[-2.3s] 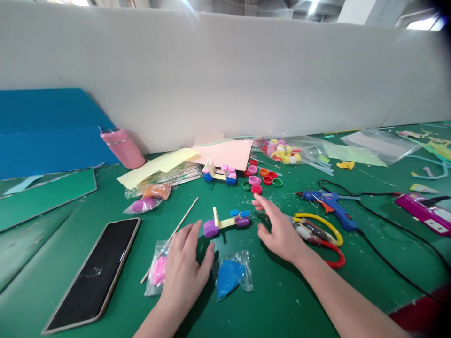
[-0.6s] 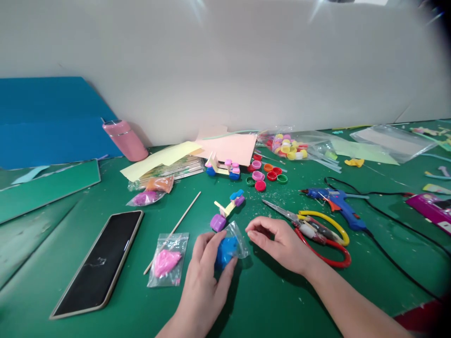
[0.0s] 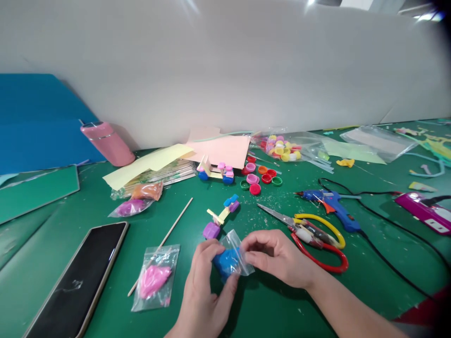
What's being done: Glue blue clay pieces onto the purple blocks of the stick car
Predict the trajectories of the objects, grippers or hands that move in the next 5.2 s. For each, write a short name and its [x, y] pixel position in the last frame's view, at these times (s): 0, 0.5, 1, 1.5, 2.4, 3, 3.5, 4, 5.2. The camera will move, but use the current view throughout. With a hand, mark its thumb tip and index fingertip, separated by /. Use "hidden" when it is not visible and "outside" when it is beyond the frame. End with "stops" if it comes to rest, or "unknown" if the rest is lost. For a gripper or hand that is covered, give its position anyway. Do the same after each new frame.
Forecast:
bag of blue clay: [230, 260] [233, 261] [234, 258] [227, 255] [228, 254] [232, 261] [231, 257] [235, 263] [189, 219]
small blue clay piece: hidden hidden hidden hidden hidden hidden [248, 254] [252, 255] [268, 228]
left hand: [226, 270]/[226, 253] [227, 272]/[230, 253] [226, 270]/[230, 252] [224, 265]/[224, 251] [224, 263]/[222, 242] [228, 265]/[232, 249] [231, 260]/[232, 246] [236, 268]/[240, 253] [185, 223]/[195, 212]
right hand: [245, 256]/[241, 260] [244, 258]/[242, 259] [247, 257]/[235, 247] [246, 251]/[240, 254] [241, 259]/[232, 243] [237, 272]/[232, 257] [240, 268]/[241, 259] [246, 269]/[248, 273] [262, 219]/[266, 228]

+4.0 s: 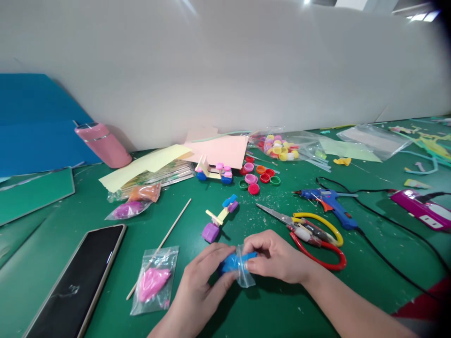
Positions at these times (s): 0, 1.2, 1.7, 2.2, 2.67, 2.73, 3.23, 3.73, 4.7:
bag of blue clay: [235, 264] [188, 220] [222, 273] [231, 281] [237, 278] [238, 277] [236, 278] [238, 291] hidden
small blue clay piece: [251, 255] [267, 228] [258, 246] [266, 243] [267, 240] [267, 239] [264, 246] [265, 256] [268, 238]
left hand: [236, 268]/[239, 254] [184, 224]/[194, 213] [227, 273]/[222, 250] [239, 274]/[237, 262] [239, 275]/[247, 264] [241, 277]/[247, 262] [237, 264]/[240, 262] [239, 265]/[242, 280] unknown
right hand: [245, 269]/[248, 274] [261, 219]/[265, 228] [252, 233]/[247, 237] [244, 248]/[248, 256] [248, 237]/[253, 249] [248, 237]/[254, 250] [243, 256]/[242, 255] [241, 266]/[244, 273] [250, 235]/[242, 237]

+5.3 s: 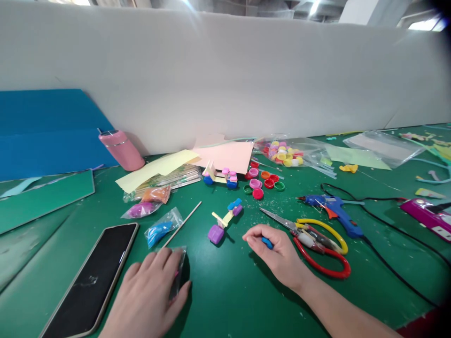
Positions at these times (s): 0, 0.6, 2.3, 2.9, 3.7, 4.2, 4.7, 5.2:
bag of pink clay: [175, 276] [152, 214] [153, 220] stops
small blue clay piece: [267, 242] [267, 238] hidden hidden hidden hidden hidden [226, 253]
left hand: [184, 273]/[184, 253] [165, 221]/[161, 216] [216, 237]/[242, 223] unknown
right hand: [248, 238]/[245, 246] [251, 234]/[246, 237] [189, 316]/[183, 263] [195, 311]/[193, 247] [178, 319]/[181, 245] [177, 299]/[187, 250] [176, 315]/[178, 239] [268, 214]/[255, 215]

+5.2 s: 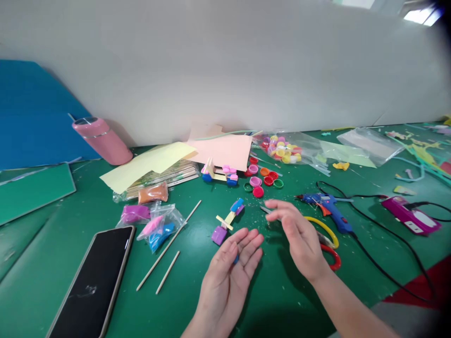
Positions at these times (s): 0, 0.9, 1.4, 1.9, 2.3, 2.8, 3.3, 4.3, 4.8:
small blue clay piece: [236, 259] [245, 263] [254, 260] [254, 262] [254, 261] [254, 261] [253, 260] [250, 255] [250, 255]
left hand: [236, 242]/[246, 231] [242, 244]/[260, 249] [255, 258]/[255, 264] [250, 258]/[254, 266] [248, 255]/[253, 262] [251, 257]/[253, 263] [251, 255]/[255, 261] [255, 257]/[254, 263] [251, 252]/[251, 263]
right hand: [279, 222]/[264, 221] [248, 269]/[240, 254] [254, 275]/[250, 252] [258, 269]/[251, 256] [256, 267]/[246, 255] [252, 276]/[245, 249] [250, 274]/[245, 249] [254, 257]/[251, 256] [254, 264]/[248, 244]

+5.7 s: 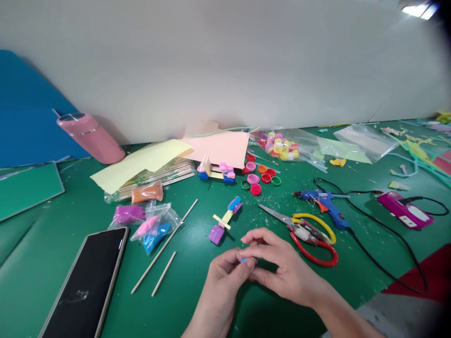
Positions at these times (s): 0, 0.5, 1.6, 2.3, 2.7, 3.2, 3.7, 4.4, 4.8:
small blue clay piece: [245, 260] [252, 258] [255, 258] [251, 253] [250, 255] [251, 260] [250, 254] [250, 257] [245, 259]
left hand: [257, 259]/[258, 260] [258, 260]/[261, 259] [253, 258]/[258, 265] [256, 257]/[262, 267] [257, 258]/[261, 267] [256, 263]/[261, 274] [255, 258]/[259, 261] [256, 258]/[263, 271] [256, 259]/[262, 277]
right hand: [250, 273]/[237, 258] [253, 269]/[240, 259] [254, 269]/[245, 253] [259, 253]/[254, 253] [258, 257]/[249, 251] [258, 259]/[247, 252] [257, 250]/[248, 244] [257, 251]/[243, 241] [250, 254]/[239, 255]

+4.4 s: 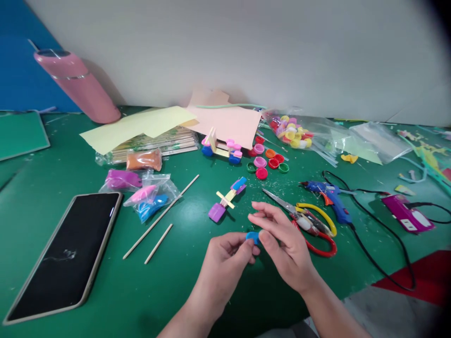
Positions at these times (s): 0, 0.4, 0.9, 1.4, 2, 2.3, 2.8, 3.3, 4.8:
left hand: [259, 239]/[264, 253] [258, 241]/[262, 259] [253, 234]/[259, 248] [250, 231]/[259, 245] [255, 234]/[262, 245] [255, 236]/[261, 242] [255, 234]/[262, 247] [254, 233]/[260, 247] [256, 235]/[258, 242]
right hand: [260, 233]/[247, 221] [252, 235]/[240, 235] [257, 230]/[249, 229] [260, 231]/[250, 222] [255, 232]/[248, 225] [255, 231]/[247, 227] [258, 229]/[246, 225] [259, 227]/[247, 216] [258, 228]/[244, 224]

